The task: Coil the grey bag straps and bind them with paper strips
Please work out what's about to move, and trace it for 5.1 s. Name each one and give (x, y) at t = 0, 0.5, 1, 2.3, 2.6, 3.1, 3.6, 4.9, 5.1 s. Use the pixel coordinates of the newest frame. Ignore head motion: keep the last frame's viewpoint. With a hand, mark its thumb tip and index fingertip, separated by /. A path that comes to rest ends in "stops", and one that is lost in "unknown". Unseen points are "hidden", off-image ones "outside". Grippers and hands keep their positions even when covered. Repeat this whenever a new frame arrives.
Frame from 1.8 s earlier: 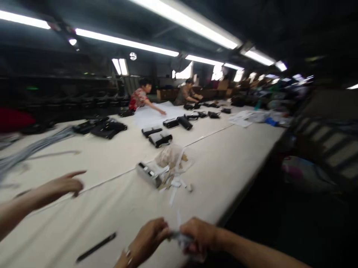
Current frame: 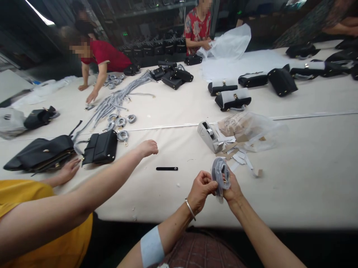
grey bag strap: (221, 176) (203, 172) (198, 169) (190, 170) stops
paper strip: (234, 192) (234, 192) (234, 192) (234, 192) (234, 192) (234, 192) (234, 192) (227, 183) (203, 179)
left hand: (220, 183)/(211, 179) (197, 176)/(192, 175) (197, 177)/(197, 179) (188, 180)/(191, 177) (188, 179)/(191, 175) (189, 178)/(190, 177) (189, 176)/(190, 176) unknown
right hand: (219, 163)/(224, 173) (204, 166)/(205, 171) unknown

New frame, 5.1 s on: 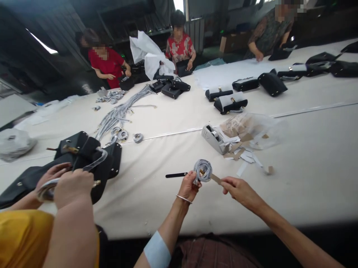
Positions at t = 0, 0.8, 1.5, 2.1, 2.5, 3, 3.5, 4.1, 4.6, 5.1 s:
grey bag strap: (203, 170) (216, 175) (214, 175) (214, 176) (215, 177) (215, 176) (220, 173) (214, 166) (209, 165) (215, 162)
paper strip: (216, 179) (222, 190) (218, 187) (215, 180) (213, 179) (214, 179) (215, 174) (212, 169) (208, 165) (213, 161)
left hand: (198, 171)/(197, 173) (215, 183)/(218, 173) (213, 185)/(213, 183) (213, 181)/(213, 184) (212, 180)/(210, 181) (211, 180)/(215, 182) (212, 182)/(215, 172) (211, 173)/(211, 171) (211, 168)/(207, 168) (214, 163)/(211, 163)
right hand: (223, 183)/(222, 187) (217, 183)/(213, 179) (219, 182)/(216, 181) (218, 180)/(218, 181) (215, 180)/(214, 182) (216, 178)/(216, 182) (217, 175)/(216, 177) (213, 170)/(212, 174) (230, 139)/(229, 140) (225, 140)/(225, 143)

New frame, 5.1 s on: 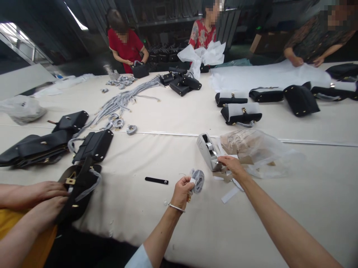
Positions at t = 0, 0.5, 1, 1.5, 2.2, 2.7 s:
grey bag strap: (197, 181) (202, 177) (201, 175) (195, 175) (195, 188) (196, 189)
left hand: (195, 183)/(193, 181) (196, 179)/(195, 177) (197, 189)/(197, 184) (191, 188)/(190, 184) (184, 188)/(183, 180) (182, 186)/(184, 174)
right hand: (218, 158)/(218, 160) (225, 174)/(228, 177) (200, 185)/(207, 191) (195, 183)/(199, 185) (191, 175)/(191, 170) (190, 181)/(189, 179)

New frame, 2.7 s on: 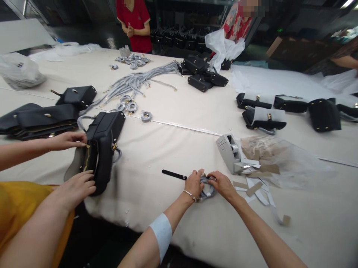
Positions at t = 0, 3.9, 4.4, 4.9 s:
grey bag strap: (207, 187) (202, 127) stops
grey bag strap: hidden (148, 90) (181, 127) (187, 162)
bunch of grey bag straps: hidden (146, 92) (187, 122) (190, 144)
left hand: (201, 183)/(203, 171) (155, 102)/(153, 102) (196, 160)/(194, 156) (187, 162)/(189, 154)

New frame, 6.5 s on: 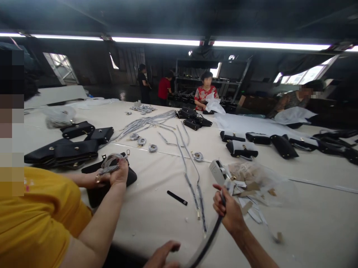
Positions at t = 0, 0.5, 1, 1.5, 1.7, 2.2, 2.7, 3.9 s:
grey bag strap: (217, 226) (236, 237) outside outside outside outside outside outside
left hand: (178, 205)/(179, 195) (223, 248)/(224, 257) outside outside outside outside outside outside
right hand: (222, 185)/(215, 187) (250, 220)/(245, 215) unknown

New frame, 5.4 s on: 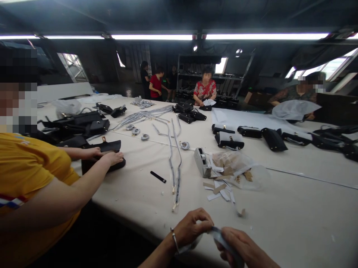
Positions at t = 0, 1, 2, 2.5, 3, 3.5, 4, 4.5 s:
grey bag strap: (220, 237) (213, 186) (217, 178) (216, 179) (207, 204) (214, 219) (217, 225) (218, 225)
left hand: (215, 228)/(212, 231) (218, 204)/(218, 202) (199, 216)/(200, 218) (205, 220)/(205, 218) (199, 217)/(198, 211) (197, 208)/(199, 212) (199, 207)/(193, 213) (209, 217)/(207, 219)
right hand: (221, 223)/(220, 248) (212, 188)/(209, 184) (223, 172)/(217, 170) (216, 180)/(213, 181) (204, 218)/(208, 220) (212, 205)/(212, 229) (211, 209)/(212, 237) (221, 199)/(215, 224)

